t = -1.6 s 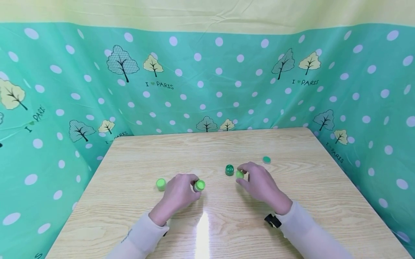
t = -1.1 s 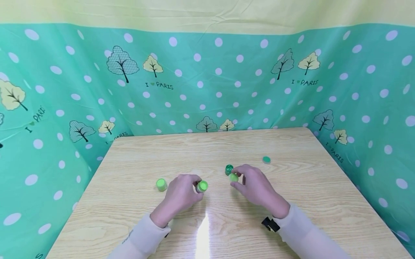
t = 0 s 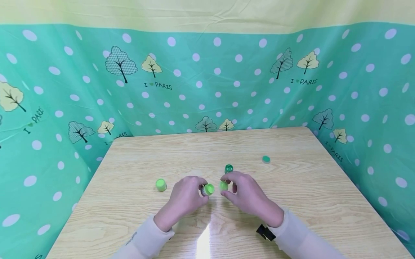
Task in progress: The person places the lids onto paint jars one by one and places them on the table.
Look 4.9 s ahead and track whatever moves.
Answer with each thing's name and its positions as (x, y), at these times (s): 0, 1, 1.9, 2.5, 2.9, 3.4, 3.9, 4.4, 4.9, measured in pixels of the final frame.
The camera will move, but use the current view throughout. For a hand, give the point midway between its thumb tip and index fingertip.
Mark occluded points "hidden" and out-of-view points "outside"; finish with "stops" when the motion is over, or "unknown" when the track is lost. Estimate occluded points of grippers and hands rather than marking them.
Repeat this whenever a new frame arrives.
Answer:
light green jar lid: (224, 186) (218, 191) (217, 194) stops
left hand: (204, 195) (206, 200) (208, 202) stops
right hand: (219, 189) (216, 194) stops

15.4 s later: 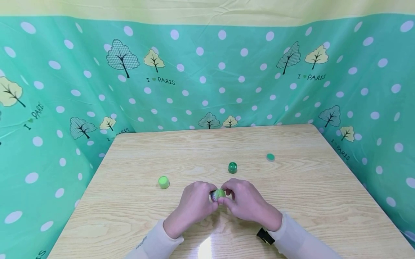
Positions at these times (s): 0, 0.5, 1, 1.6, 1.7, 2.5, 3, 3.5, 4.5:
light green paint jar: (214, 196) (214, 195) (213, 193) (211, 190) (210, 190) (196, 176) (191, 169) (189, 172) hidden
light green jar lid: (220, 194) (220, 193) (218, 190) (215, 188) (214, 187) (198, 174) (193, 167) (190, 169) hidden
left hand: (214, 203) (214, 201) (213, 197) (209, 194) (208, 194) (195, 181) (188, 173) (180, 176) (202, 170)
right hand: (217, 200) (216, 195) (217, 191) (218, 190) (218, 190) (223, 191) (224, 191) stops

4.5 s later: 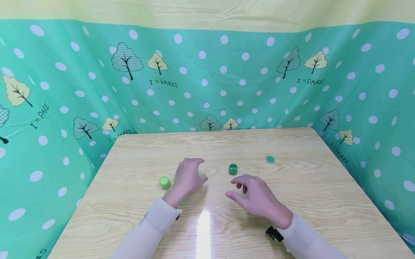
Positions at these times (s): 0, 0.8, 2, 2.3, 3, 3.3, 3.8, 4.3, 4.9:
left hand: (203, 171) (224, 172) (230, 170) (231, 172) (230, 174) (230, 173) (229, 170) (227, 173) (228, 175)
right hand: (226, 190) (235, 184) (245, 175) (244, 175) (246, 173) (252, 168) (260, 161) (265, 158) (266, 159)

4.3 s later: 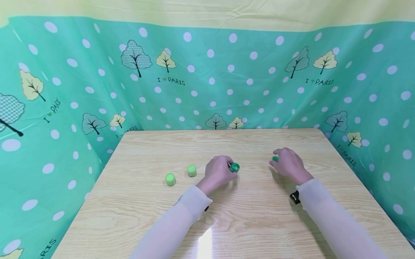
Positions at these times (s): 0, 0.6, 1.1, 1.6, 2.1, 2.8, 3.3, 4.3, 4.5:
dark green paint jar: (234, 168) (235, 170) (234, 172) (232, 173) (230, 174) (228, 175) (227, 177) stops
dark green jar lid: (276, 159) (275, 158) (274, 158) (272, 158) (270, 160) (263, 163) (258, 166) (250, 171) (248, 172)
left hand: (233, 171) (233, 174) (232, 177) (230, 178) (229, 178) (227, 180) (226, 182) stops
right hand: (271, 158) (272, 159) (274, 161) (269, 159) (266, 160) (259, 165) (253, 168) (243, 174) (242, 174)

